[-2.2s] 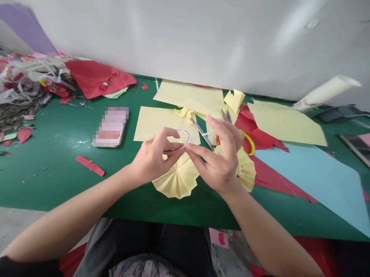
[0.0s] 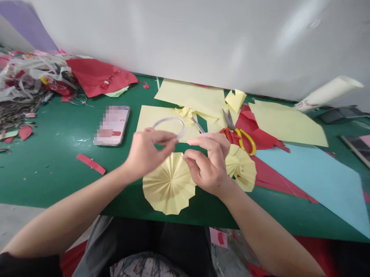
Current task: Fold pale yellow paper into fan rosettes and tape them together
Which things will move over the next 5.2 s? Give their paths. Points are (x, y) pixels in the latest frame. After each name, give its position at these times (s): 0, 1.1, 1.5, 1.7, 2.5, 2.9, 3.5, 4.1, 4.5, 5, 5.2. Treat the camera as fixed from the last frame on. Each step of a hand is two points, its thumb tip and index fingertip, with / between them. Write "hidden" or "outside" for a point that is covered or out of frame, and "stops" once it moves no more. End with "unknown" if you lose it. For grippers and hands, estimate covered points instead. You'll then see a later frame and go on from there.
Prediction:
white tape roll: (168, 129) (151, 132) stops
pale yellow paper rosette: (171, 182) (180, 170) (185, 169) (185, 168) (186, 171) (187, 171) (183, 166) (184, 167) (179, 170) stops
short white tape strip: (186, 156) (184, 151) (184, 150) (184, 151) (183, 153) (183, 152) (184, 149) (186, 147) hidden hidden hidden
left hand: (174, 139)/(178, 140) (175, 149)/(176, 152) (179, 148)/(180, 151) (179, 148)/(180, 151) (182, 151)/(182, 155) (183, 153)/(183, 157) (177, 147)/(182, 146) (180, 141)/(182, 141) (185, 153)/(180, 153) (181, 151)/(181, 151) (181, 152)/(182, 150)
right hand: (188, 153)/(187, 157) (192, 145)/(191, 131) (188, 151)/(184, 152) (187, 154)/(185, 150) (186, 154)/(191, 142) (184, 153)/(190, 142) (189, 145)/(190, 144) (193, 144)/(191, 149) (188, 150)/(186, 156) (183, 152)/(185, 155) (187, 151)/(186, 154)

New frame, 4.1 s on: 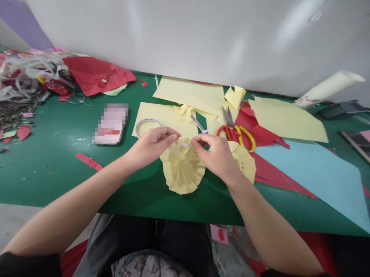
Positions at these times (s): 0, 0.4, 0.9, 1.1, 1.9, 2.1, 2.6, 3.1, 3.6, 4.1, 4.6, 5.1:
left hand: (178, 138)/(181, 138) (183, 150)/(179, 150) (180, 148)/(180, 149) (179, 149)/(181, 147) (177, 148)/(176, 151) (180, 148)/(179, 150) (179, 149)/(181, 151) (179, 150)/(182, 152) (180, 149)/(182, 151) (179, 150)/(181, 152) stops
right hand: (191, 141)/(189, 146) (187, 147)/(185, 153) (182, 149)/(184, 152) (186, 148)/(185, 151) (188, 145)/(189, 145) (185, 149)/(186, 155) stops

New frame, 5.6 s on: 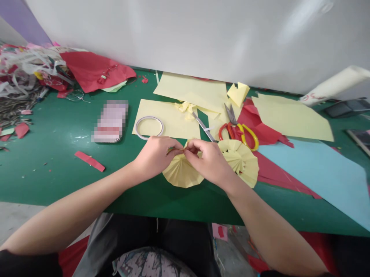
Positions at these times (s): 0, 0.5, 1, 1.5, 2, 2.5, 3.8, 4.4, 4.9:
white tape roll: (150, 127) (150, 127) (150, 127) (150, 127) (150, 127) (150, 127) (172, 124) (173, 125) (166, 121)
pale yellow paper rosette: (183, 161) (183, 161) (188, 164) (186, 161) (182, 161) (186, 167) stops
short white tape strip: hidden hidden (186, 148) (191, 144) (211, 123) hidden hidden hidden hidden
left hand: (180, 150)/(182, 153) (181, 149)/(182, 152) (181, 146)/(183, 150) (176, 140)/(178, 135) (168, 144)/(172, 136) (178, 146)/(181, 144) (168, 133)/(171, 134) (175, 138)/(180, 136) (171, 131)/(173, 131)
right hand: (186, 151)/(187, 158) (186, 150)/(187, 156) (187, 149)/(188, 154) (197, 147)/(198, 154) (212, 130)/(212, 135) (188, 146)/(184, 135) (197, 139)/(194, 125) (190, 146)/(184, 128) (196, 141)/(193, 135)

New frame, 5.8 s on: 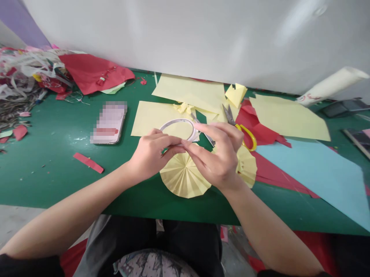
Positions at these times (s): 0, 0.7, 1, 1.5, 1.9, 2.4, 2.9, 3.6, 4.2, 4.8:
white tape roll: (177, 132) (176, 131) (153, 117) (148, 131) stops
pale yellow paper rosette: (186, 168) (186, 168) (186, 168) (186, 168) (185, 165) (185, 162) (184, 163) (181, 162) (179, 164) (178, 167)
short white tape strip: hidden hidden (192, 145) (191, 140) (190, 140) (197, 128) (198, 126) (199, 124) (189, 137) (180, 151)
left hand: (183, 147)/(183, 145) (179, 148)/(187, 147) (160, 127)/(164, 126) (174, 144)/(177, 137) (173, 145)/(176, 137) (179, 147)/(179, 139) (182, 151)/(180, 137) (177, 146)/(176, 137) (168, 147)/(173, 139) (168, 151)/(177, 144)
right hand: (188, 145)/(183, 143) (189, 148)/(185, 151) (193, 147)/(188, 148) (199, 139)/(190, 138) (193, 146)/(195, 126) (192, 142)/(201, 111) (192, 142)/(203, 112) (195, 141)/(208, 110) (193, 145)/(204, 117) (187, 151)/(184, 132)

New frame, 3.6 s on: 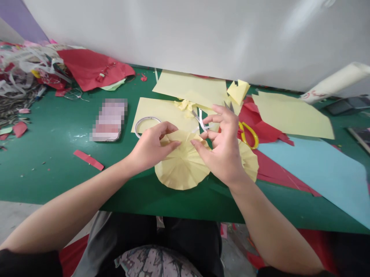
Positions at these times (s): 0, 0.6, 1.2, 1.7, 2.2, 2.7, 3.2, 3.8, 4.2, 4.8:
pale yellow paper rosette: (183, 159) (180, 161) (179, 164) (181, 165) (184, 167) (183, 167) (180, 171) (182, 161) stops
short white tape strip: (201, 120) (191, 134) (181, 148) (181, 145) hidden hidden hidden hidden (184, 144) (180, 146)
left hand: (178, 143)/(177, 134) (169, 144)/(174, 136) (169, 148)/(178, 141) (169, 149)/(180, 141) (173, 152)/(183, 145) (180, 151)/(186, 143) (175, 149)/(179, 141) (171, 144)/(178, 137) (171, 147)/(177, 139) (173, 147)/(179, 141)
right hand: (197, 138)/(210, 105) (195, 142)/(206, 112) (189, 148)/(185, 129) (189, 147)/(186, 129) (184, 146)/(189, 129) (185, 145)/(191, 129) (181, 151)/(183, 134) (188, 144)/(186, 137) (184, 146)/(188, 145) (182, 144)/(189, 147)

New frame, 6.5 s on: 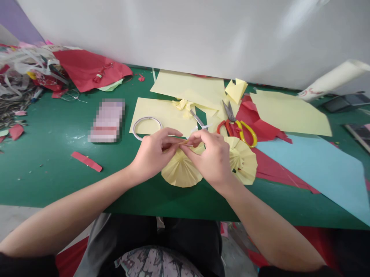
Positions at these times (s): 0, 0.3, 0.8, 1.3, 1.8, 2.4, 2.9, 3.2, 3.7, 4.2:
pale yellow paper rosette: (182, 160) (181, 159) (182, 157) (182, 162) (185, 162) (182, 160) (183, 158) (185, 159) (186, 160) (172, 156)
left hand: (178, 147)/(181, 138) (176, 147)/(182, 141) (172, 144)/(179, 136) (172, 143)/(174, 135) (173, 144)/(177, 138) (178, 146)/(175, 137) (177, 149)/(174, 139) (177, 147)/(173, 137) (178, 146)/(172, 136) (160, 138)/(163, 129)
right hand: (181, 145)/(189, 143) (179, 145)/(184, 134) (186, 139)/(189, 142) (185, 142)/(187, 144) (185, 142)/(185, 147) (183, 145)/(184, 152) (185, 146)/(185, 154) (185, 146)/(185, 153) (184, 146)/(185, 153) (210, 133)/(211, 143)

